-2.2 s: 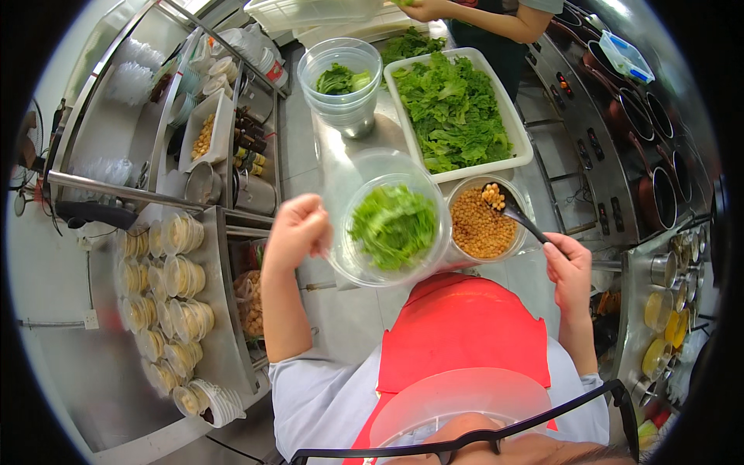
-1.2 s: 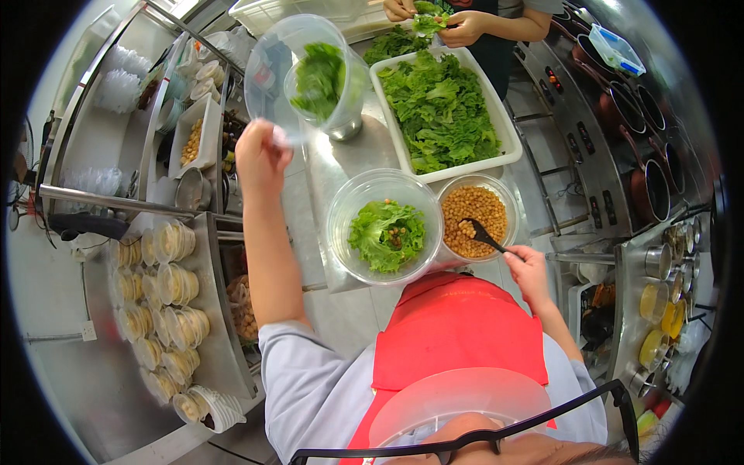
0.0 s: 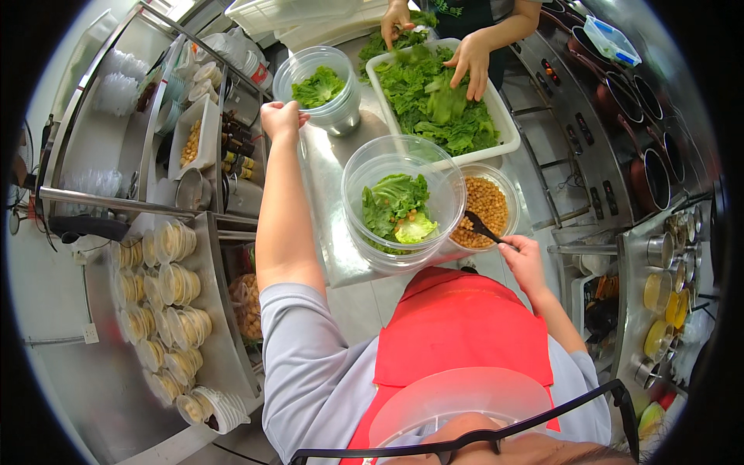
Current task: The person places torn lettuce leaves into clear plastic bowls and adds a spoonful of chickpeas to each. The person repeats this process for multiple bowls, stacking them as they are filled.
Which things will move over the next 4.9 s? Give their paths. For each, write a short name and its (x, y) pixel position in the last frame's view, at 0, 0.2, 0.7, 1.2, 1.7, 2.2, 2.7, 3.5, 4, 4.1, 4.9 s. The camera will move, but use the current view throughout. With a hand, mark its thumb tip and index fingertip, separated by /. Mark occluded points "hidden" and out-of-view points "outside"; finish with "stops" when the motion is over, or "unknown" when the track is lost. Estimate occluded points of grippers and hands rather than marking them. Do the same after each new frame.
black plastic spoon: (485, 230) (496, 220) (504, 176) (482, 206) (483, 217) stops
clear bowl of lettuce: (315, 83) (281, 68) (365, 219) (377, 211) (360, 219) (483, 286) (641, 390) (668, 405) hidden hidden hidden
stack of clear lettuce bowls: (401, 221) (401, 221) (401, 221) (373, 219) (378, 230) (510, 326) (631, 392) (659, 397) (673, 385) (675, 382) hidden
left hand: (293, 103)/(282, 102) (269, 105)/(256, 108) (309, 219)/(299, 213) (312, 188)/(321, 182) (359, 229)/(370, 225) (470, 308)/(475, 302) (624, 381)/(621, 376) unknown
right hand: (499, 246)/(498, 243) (517, 240)/(514, 238) (549, 223)/(540, 205) (496, 221)/(502, 208) (419, 287)/(428, 242) (512, 367)/(538, 327) (602, 423)/(611, 413) (646, 405)/(647, 406) (663, 400)/(662, 398) (665, 398)/(664, 395) (660, 336)/(666, 326)

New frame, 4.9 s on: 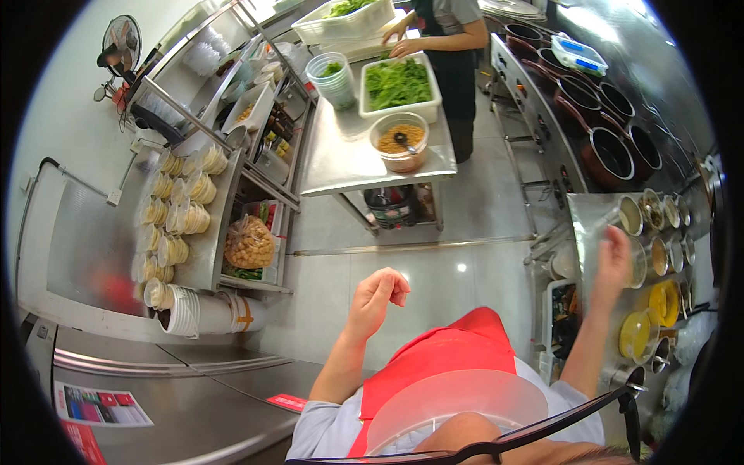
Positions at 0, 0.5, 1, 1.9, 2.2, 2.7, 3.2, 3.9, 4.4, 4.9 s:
black plastic spoon: (403, 142) (399, 138) (392, 138) (383, 142) (386, 148) (378, 132) (391, 152) (362, 134) (384, 146) (383, 140)
clear bowl of lettuce: (329, 70) (329, 70) (325, 68) (295, 95) (328, 145) (330, 140) (330, 140) hidden hidden hidden
clear bowl of lettuce: hidden hidden hidden (322, 86) (322, 86) (322, 90) (318, 92) (328, 143) (334, 146) hidden
clear bowl of lettuce: hidden hidden hidden hidden hidden hidden hidden (336, 105) (336, 105) (321, 143)
left hand: (389, 274)/(405, 291) (313, 172)/(321, 178) (317, 80)/(311, 83) (279, 108)/(285, 94) (311, 155)/(318, 145) (314, 106)/(310, 113) (305, 101)/(303, 110) (315, 148)/(310, 155) (316, 111)/(314, 119) (301, 131)/(295, 136)
right hand: (605, 248)/(610, 234) (397, 155)/(400, 154) (372, 155)/(377, 154) (378, 154)/(383, 153) (389, 153)/(391, 157) (373, 145)/(377, 143) (394, 157)/(395, 162) (370, 139)/(371, 140) (384, 152)/(389, 152) (389, 148)/(390, 150)

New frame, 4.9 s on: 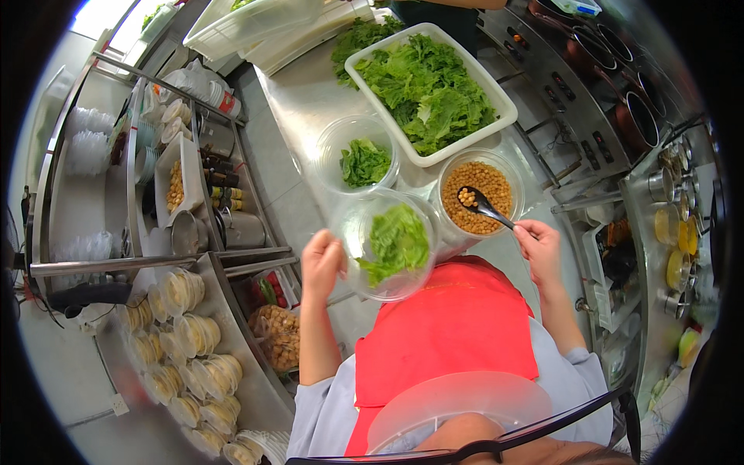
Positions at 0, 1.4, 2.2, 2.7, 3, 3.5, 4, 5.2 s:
black plastic spoon: (485, 207) (474, 205) (498, 201) (476, 201) (483, 214) (469, 204) (477, 216) (486, 217)
clear bowl of lettuce: (359, 157) (399, 232) hidden hidden hidden hidden hidden hidden
clear bowl of lettuce: hidden (362, 157) (394, 236) (399, 230) (399, 230) hidden hidden hidden
clear bowl of lettuce: hidden hidden (363, 158) (365, 156) (343, 141) (400, 226) (400, 225) hidden
clear bowl of lettuce: hidden hidden hidden hidden hidden (364, 165) (366, 160) (398, 222)
left hand: (338, 237)/(335, 251) (350, 210)/(345, 227) (341, 224)/(336, 239) (332, 169)/(330, 182) (312, 166)/(317, 177) (347, 210)/(341, 229) (335, 171)/(337, 176) (311, 168)/(312, 177)
right hand: (515, 229)/(512, 228) (511, 234)/(508, 226) (527, 229)/(522, 224) (492, 227)/(492, 219) (500, 232)/(499, 229) (507, 240)/(505, 226) (494, 235)/(493, 232) (509, 235)/(505, 234)

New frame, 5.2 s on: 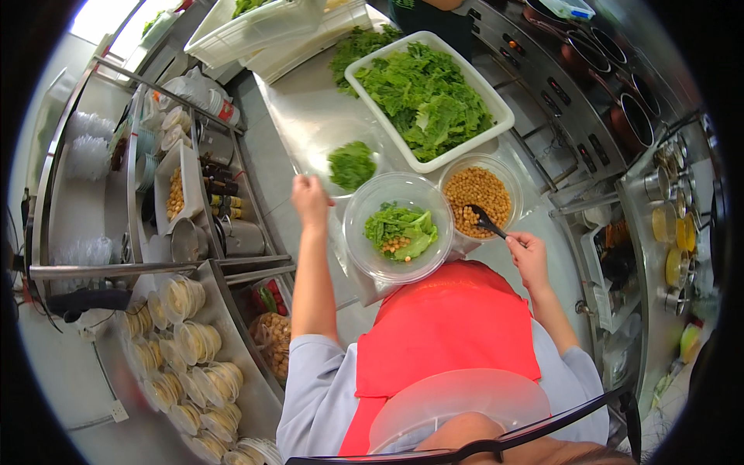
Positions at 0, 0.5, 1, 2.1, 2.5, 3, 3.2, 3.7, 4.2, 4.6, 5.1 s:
black plastic spoon: (485, 221) (512, 192) (489, 199) (363, 290) (274, 413) hidden hidden hidden hidden hidden hidden
clear tub of chickpeas: (478, 199) (478, 199) (478, 199) (347, 304) (271, 419) hidden hidden hidden hidden hidden hidden
clear bowl of lettuce: (346, 160) (392, 226) (395, 232) (277, 429) outside (176, 380) (127, 262) (77, 166) (77, 194) (77, 195) hidden
stack of clear lettuce bowls: (399, 234) (399, 234) (396, 235) (281, 422) outside (187, 368) (135, 255) (87, 166) (86, 193) (86, 193) hidden
clear plastic bag with green print: hidden hidden hidden hidden hidden hidden hidden (119, 131) (119, 131) (119, 131) (118, 98)
left hand: (312, 174)/(313, 184) (337, 214)/(329, 232) (364, 254)/(359, 241) (309, 430)/(308, 412) outside (196, 375)/(201, 361) (156, 282)/(164, 265) (101, 178)/(104, 176) (100, 189)/(105, 194) (121, 149)/(108, 151) (112, 109)/(112, 109)
right hand: (508, 238)/(504, 237) (552, 235)/(547, 222) (514, 212)/(524, 193) (379, 277)/(361, 264) (276, 407)/(270, 398) (275, 283)/(278, 279) (300, 192)/(300, 186) (283, 180)/(282, 179) (203, 136)/(204, 136) (150, 120)/(149, 119) (253, 98)/(257, 98)

